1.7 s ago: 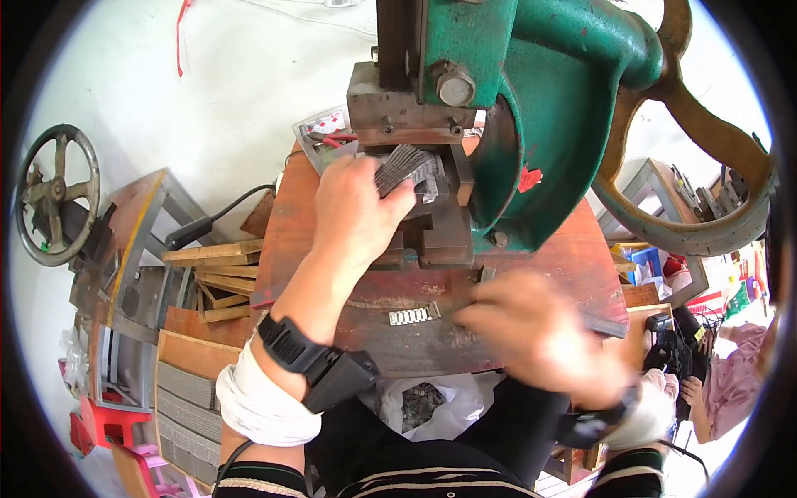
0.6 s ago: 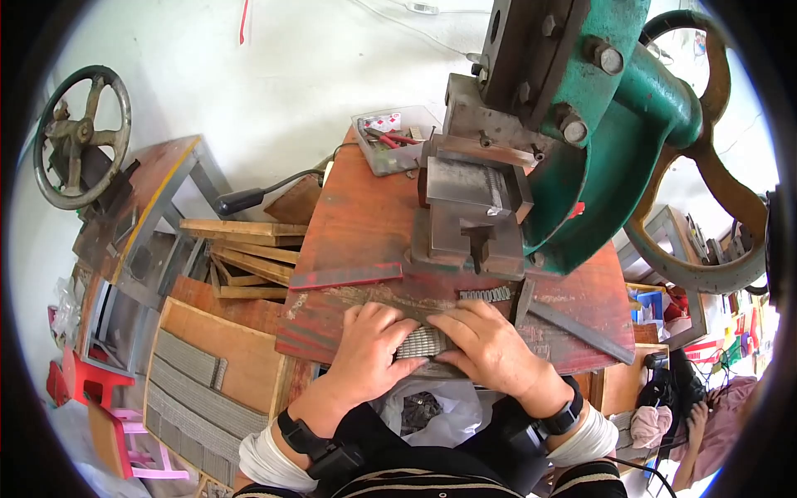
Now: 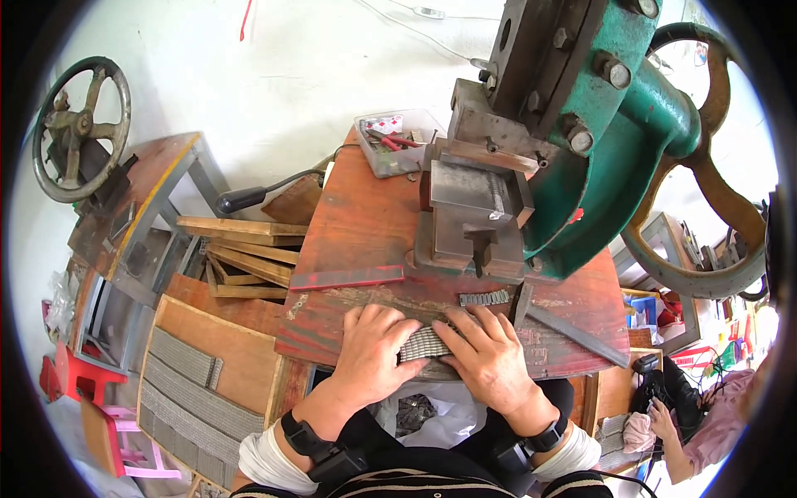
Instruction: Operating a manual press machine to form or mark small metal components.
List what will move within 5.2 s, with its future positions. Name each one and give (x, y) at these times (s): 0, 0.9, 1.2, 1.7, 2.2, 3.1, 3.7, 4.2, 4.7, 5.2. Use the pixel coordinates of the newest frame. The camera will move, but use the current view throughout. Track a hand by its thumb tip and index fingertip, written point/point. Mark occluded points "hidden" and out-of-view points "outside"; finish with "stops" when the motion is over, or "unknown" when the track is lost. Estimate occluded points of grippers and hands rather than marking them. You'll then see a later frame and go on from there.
bundle of metal link strips: (422, 345) (439, 340) (430, 340) (428, 340) (432, 339) (439, 339) (438, 338) (445, 339) (435, 337) (435, 340)
hammer with dark handle: (560, 325) (560, 325) (560, 325) (560, 325) (560, 325) (556, 321) (488, 372) (521, 344) (484, 356) (519, 357)
left hand: (423, 365)/(417, 327) (442, 362)/(434, 325) (434, 362)/(427, 322) (429, 360)/(422, 326) (431, 361)/(428, 324) (436, 359)/(431, 325) (439, 359)/(434, 323) (438, 358)/(432, 324) (438, 361)/(429, 321) (426, 365)/(422, 328)
right hand: (449, 361)/(442, 323) (465, 356)/(456, 325) (465, 357)/(448, 330) (467, 357)/(453, 331) (471, 366)/(450, 343) (548, 331)/(556, 308) (479, 373)/(465, 333) (488, 365)/(494, 327) (472, 370)/(475, 337) (507, 356)/(503, 322)

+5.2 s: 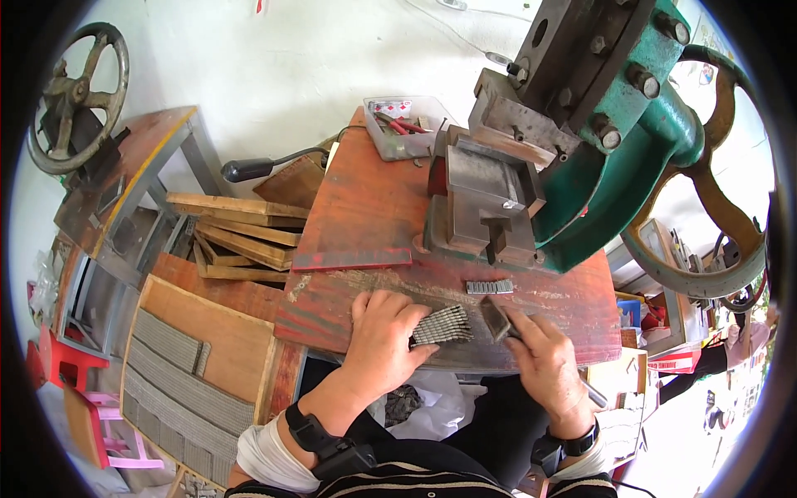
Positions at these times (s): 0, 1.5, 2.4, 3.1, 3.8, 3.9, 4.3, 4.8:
hammer with dark handle: (526, 345) (565, 329) (560, 330) (484, 342) (493, 339) (533, 339) (489, 348) (575, 335)
right hand: (510, 345)/(509, 310) (463, 352)/(435, 329) (546, 331)/(558, 299) (480, 353)/(479, 328) (488, 352)/(487, 322) (495, 352)/(496, 318) (479, 353)/(477, 326) (556, 328)/(560, 305)

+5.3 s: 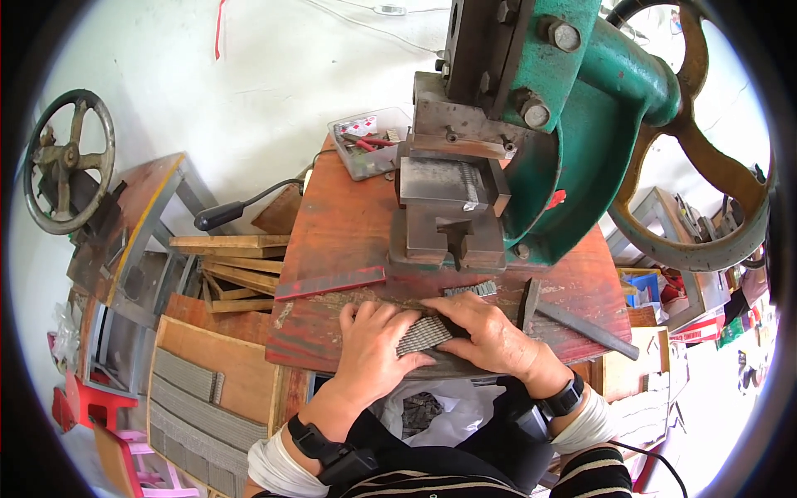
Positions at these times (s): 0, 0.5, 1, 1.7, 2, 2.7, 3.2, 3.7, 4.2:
bundle of metal link strips: (422, 335) (419, 334) (429, 334) (468, 340) (478, 340) (480, 335) (430, 343) stops
left hand: (427, 360)/(415, 320) (417, 360)/(402, 321) (423, 358)/(417, 319) (463, 362)/(461, 327) (473, 361)/(470, 327) (471, 357)/(460, 313) (422, 363)/(411, 329) stops
right hand: (444, 347)/(425, 304) (443, 348)/(423, 299) (454, 357)/(451, 285) (493, 364)/(493, 283) (500, 362)/(503, 282) (502, 362)/(507, 282) (450, 364)/(436, 321) (442, 370)/(418, 349) (468, 364)/(444, 344)

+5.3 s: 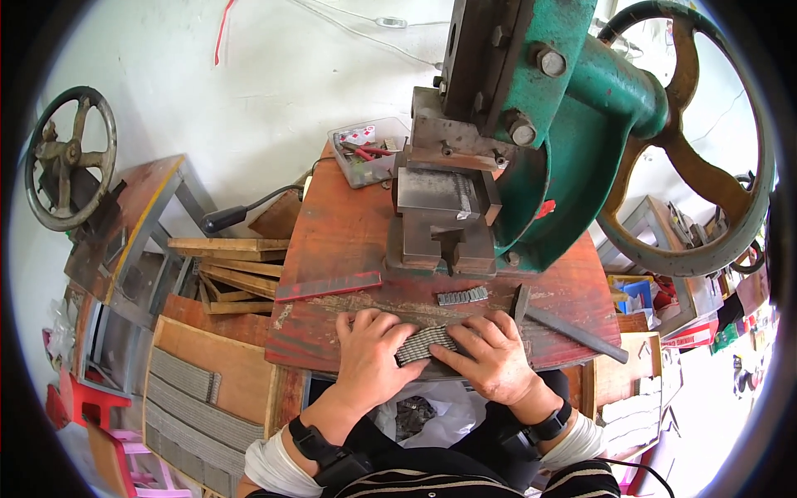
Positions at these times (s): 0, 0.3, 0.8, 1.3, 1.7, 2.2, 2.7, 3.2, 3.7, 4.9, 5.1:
hammer with dark handle: (562, 326) (562, 326) (562, 326) (562, 326) (562, 326) (565, 330) (510, 329) (484, 342) (478, 341) (561, 329) (561, 329)
right hand: (457, 370)/(437, 346) (426, 378)/(416, 332) (443, 365)/(434, 325) (448, 366)/(438, 331) (453, 363)/(443, 330) (515, 336)/(518, 307) (500, 341)/(497, 319) (478, 347)/(480, 330) (476, 346)/(481, 330) (450, 362)/(438, 327) (446, 357)/(434, 327)

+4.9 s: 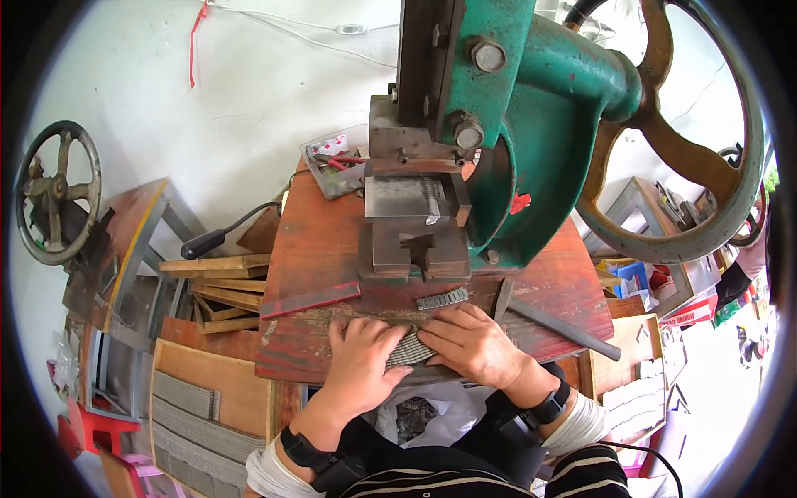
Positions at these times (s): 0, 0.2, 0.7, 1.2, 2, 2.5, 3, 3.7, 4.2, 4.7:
bundle of metal link strips: (410, 349) (410, 345) hidden hidden (422, 341) (416, 346) (404, 349) (401, 346) (419, 333) (337, 341)
left hand: (409, 374)/(404, 335) (419, 366)/(402, 330) (393, 345)/(377, 318) (384, 335)/(368, 309) (408, 364)/(390, 329) (423, 362)/(406, 330) (407, 368)/(392, 322) (406, 364)/(394, 322) (424, 347)/(408, 320) (297, 313)/(351, 320)
right hand: (439, 365)/(423, 332) (435, 360)/(420, 331) (395, 340)/(388, 323) (393, 334)/(386, 320) (440, 360)/(431, 330) (439, 359)/(419, 333) (430, 364)/(402, 341) (435, 357)/(419, 323) (473, 349)/(471, 329) (478, 345)/(478, 329)

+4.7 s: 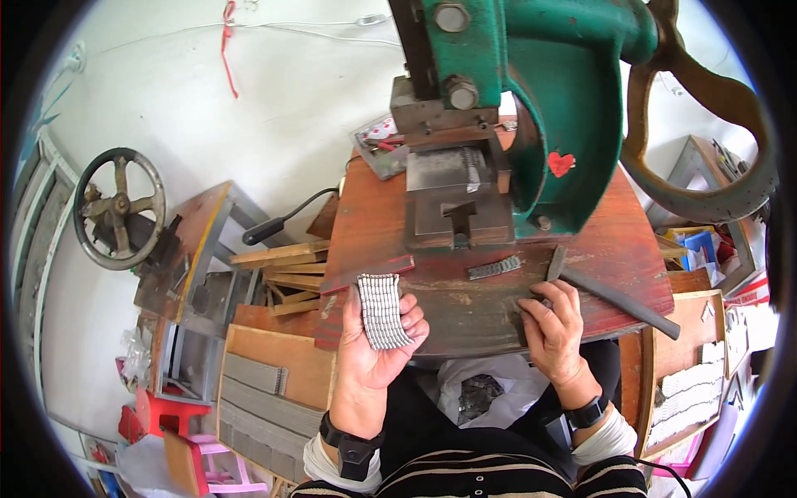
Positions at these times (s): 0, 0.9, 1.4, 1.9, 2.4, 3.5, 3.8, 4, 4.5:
bundle of metal link strips: hidden hidden (281, 376) (280, 377) (280, 383) (445, 311) (465, 173) (466, 157) (462, 155)
left hand: (345, 286)/(396, 290) (411, 386)/(403, 379) (297, 390)/(277, 381) (291, 386)/(274, 381) (294, 388)/(283, 388) (435, 326)/(424, 287) (453, 196)/(438, 161) (451, 175)/(434, 141) (356, 289)/(344, 269)
right hand: (529, 316)/(526, 299) (542, 313)/(534, 302) (567, 296)/(561, 286) (567, 298)/(561, 288) (535, 313)/(532, 304) (464, 325)/(456, 282) (478, 203)/(488, 163) (487, 171)/(500, 153) (491, 163)/(496, 154)

